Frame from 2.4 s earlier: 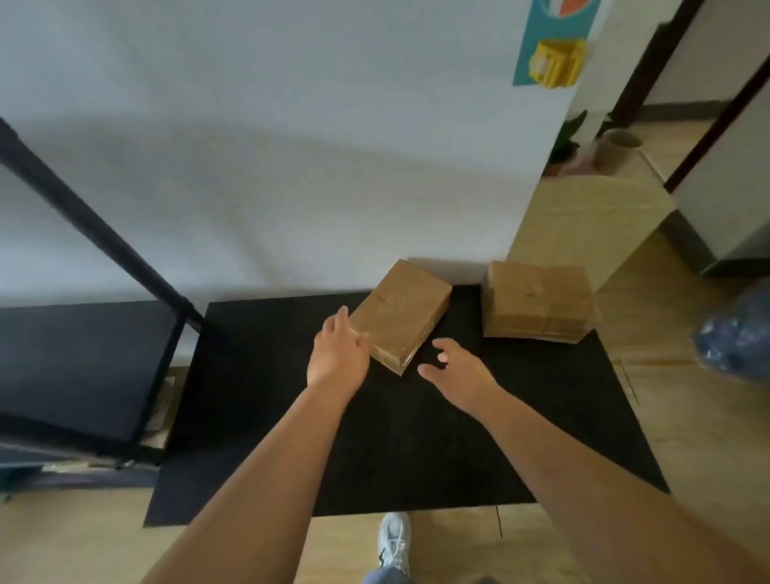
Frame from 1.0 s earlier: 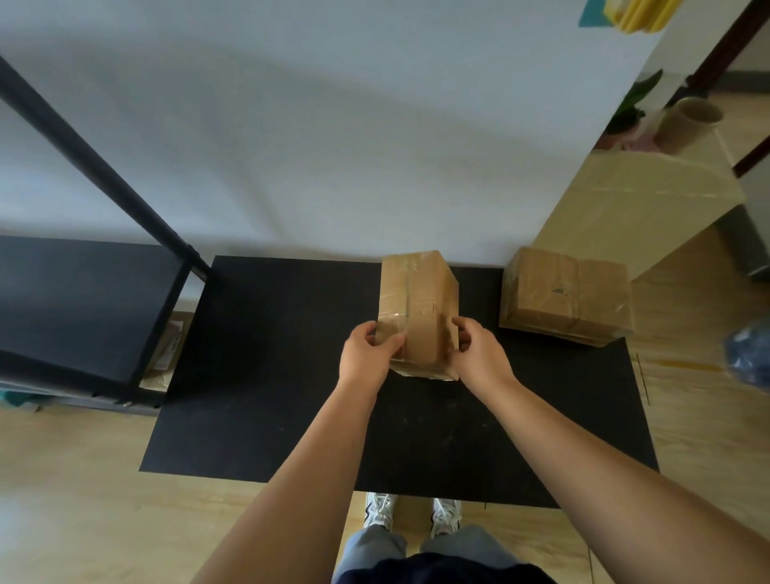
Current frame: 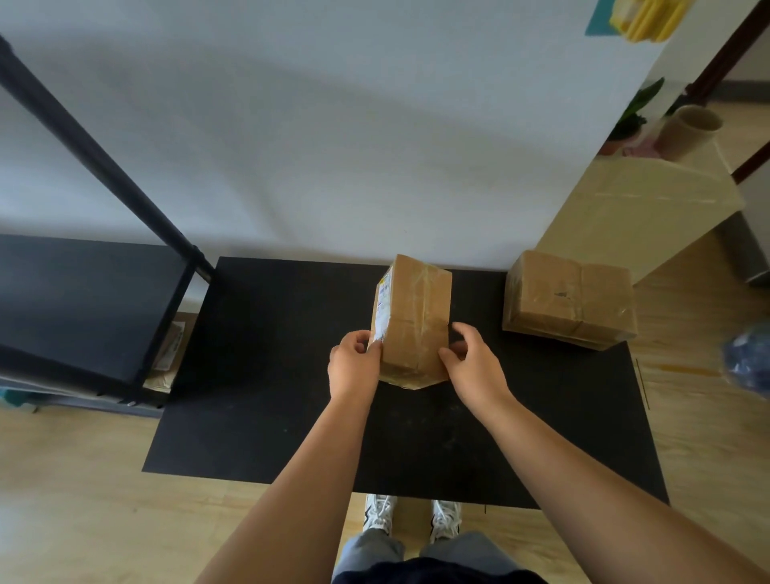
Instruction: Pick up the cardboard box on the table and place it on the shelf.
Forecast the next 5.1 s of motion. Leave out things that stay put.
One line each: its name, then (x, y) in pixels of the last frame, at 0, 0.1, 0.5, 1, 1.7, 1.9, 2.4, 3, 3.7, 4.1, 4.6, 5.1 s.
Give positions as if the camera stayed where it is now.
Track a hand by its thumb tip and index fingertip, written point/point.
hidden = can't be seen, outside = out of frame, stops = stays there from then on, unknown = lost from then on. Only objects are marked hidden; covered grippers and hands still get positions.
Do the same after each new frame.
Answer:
narrow cardboard box with white label: (413, 321) (418, 321) (433, 335) (437, 345) (443, 311) (451, 290) (473, 264) (457, 266) (434, 283) (380, 335) (262, 534) outside
left hand: (376, 337)/(365, 329) (389, 337)/(355, 333) (400, 350)/(384, 343) (412, 356)/(387, 343) (416, 312)/(396, 317) (421, 289)/(402, 274) (416, 288)/(396, 231) (401, 258)/(396, 238) (380, 287)/(380, 252) (333, 337)/(327, 304) outside/(210, 495) outside
right hand: (442, 346)/(456, 319) (452, 348)/(460, 319) (472, 337)/(469, 354) (464, 352)/(469, 358) (454, 329)/(475, 321) (466, 325)/(486, 277) (522, 323)/(521, 238) (535, 281)/(508, 256) (479, 321)/(489, 269) (417, 369)/(437, 308) (318, 570)/(323, 464) outside

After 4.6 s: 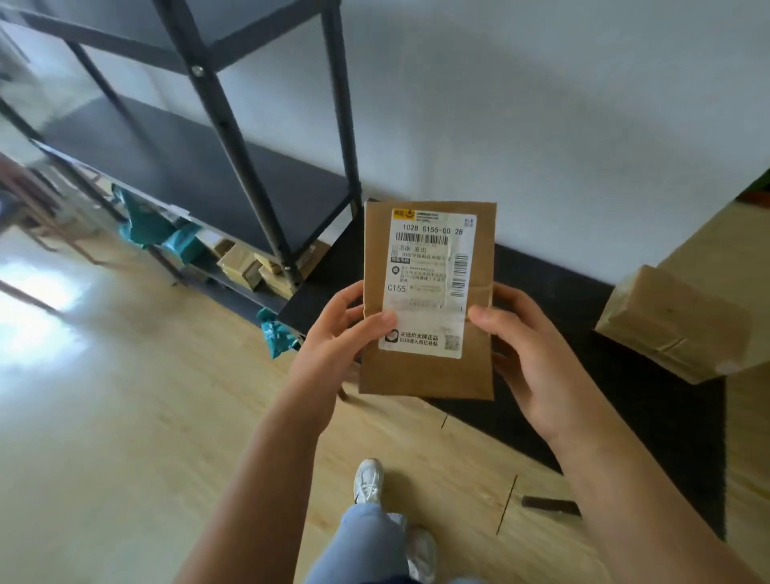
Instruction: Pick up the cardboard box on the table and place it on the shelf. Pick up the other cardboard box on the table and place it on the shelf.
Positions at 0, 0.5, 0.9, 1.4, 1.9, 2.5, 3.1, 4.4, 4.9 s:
narrow cardboard box with white label: (428, 299) (220, 336) (6, 354) outside outside (7, 157) (136, 162) (191, 154) (191, 154)
left hand: (400, 316)/(382, 287) (167, 363)/(182, 337) outside outside outside outside (110, 148)/(124, 161) (110, 227)/(134, 227) (139, 314)/(180, 306)
right hand: (469, 315)/(469, 286) (238, 339)/(254, 323) outside/(32, 336) outside/(0, 272) (1, 208)/(3, 193) outside (122, 161)/(116, 165) (128, 240)/(144, 239) (147, 350)/(184, 344)

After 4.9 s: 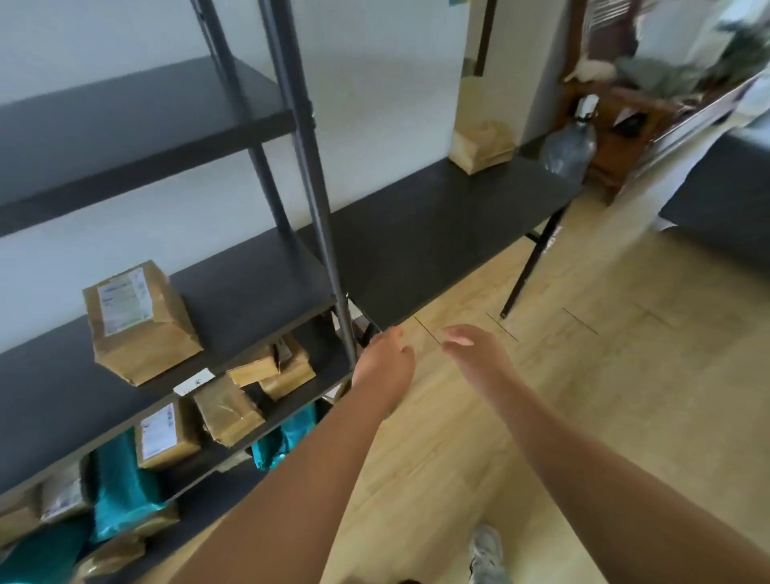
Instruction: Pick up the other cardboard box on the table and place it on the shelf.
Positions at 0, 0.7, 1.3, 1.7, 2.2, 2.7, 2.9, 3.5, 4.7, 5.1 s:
wider creased cardboard box with white label: (481, 146) (481, 146) (481, 146) (481, 146) (484, 143) (488, 147) (491, 148) (485, 171) (481, 177) (483, 178)
left hand: (407, 341)/(402, 322) (538, 231)/(527, 220) (513, 166)/(503, 160) (499, 144)/(485, 140) (485, 141)/(468, 144) (493, 142)/(477, 145) (491, 138)/(474, 140) (474, 151)/(453, 150) (489, 163)/(476, 162) (490, 163)/(469, 157)
right hand: (444, 343)/(440, 327) (590, 239)/(582, 237) (566, 156)/(564, 156) (538, 131)/(536, 131) (520, 122)/(519, 122) (516, 131)/(515, 128) (514, 118)/(514, 117) (510, 142)/(507, 133) (508, 159)/(505, 165) (503, 159)/(502, 162)

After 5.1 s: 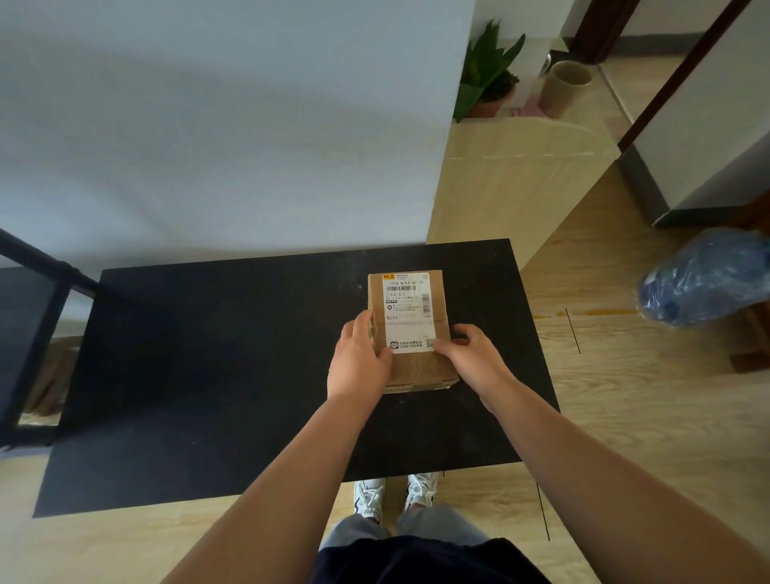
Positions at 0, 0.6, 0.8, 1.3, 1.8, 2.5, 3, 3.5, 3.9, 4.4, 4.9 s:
wider creased cardboard box with white label: (411, 330) (409, 334) (407, 325) (399, 312) (438, 305) (434, 298) (430, 298) (446, 299) (449, 297) (388, 319) (314, 414)
left hand: (390, 341)/(370, 304) (387, 352)/(367, 331) (387, 341)/(359, 319) (361, 313)/(336, 288) (377, 333)/(350, 264) (354, 298)/(359, 279) (358, 283)/(356, 282) (334, 286)/(345, 265) (335, 292)/(345, 261) (322, 314)/(312, 289) (200, 488)/(221, 454)
right hand: (429, 341)/(452, 326) (425, 342)/(445, 327) (424, 334)/(444, 320) (432, 315)/(445, 307) (475, 322)/(482, 274) (493, 301)/(477, 288) (499, 281)/(468, 284) (532, 270)/(508, 237) (540, 285)/(511, 238) (441, 343)/(447, 276) (341, 466)/(349, 417)

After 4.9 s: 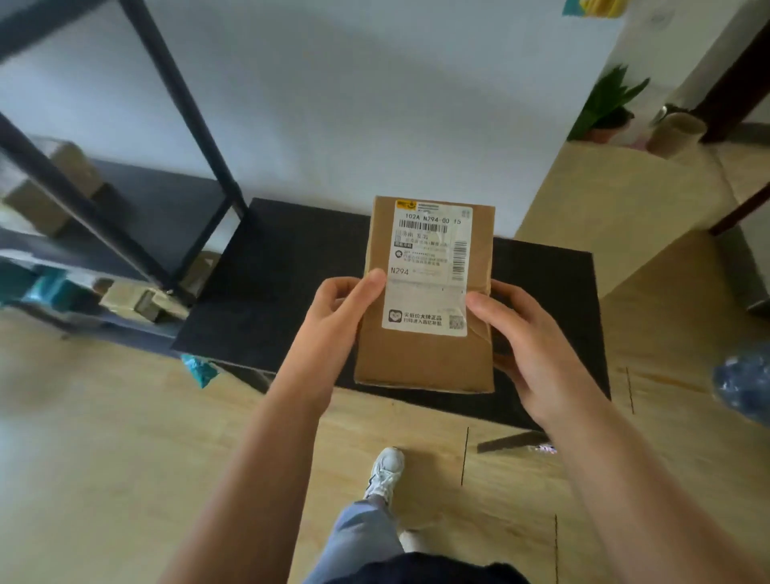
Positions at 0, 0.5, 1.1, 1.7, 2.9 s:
wider creased cardboard box with white label: (427, 294) (207, 416) outside outside outside
left hand: (380, 272)/(374, 281) (140, 447)/(172, 419) outside outside outside
right hand: (465, 296)/(466, 282) (244, 403)/(276, 377) outside outside outside

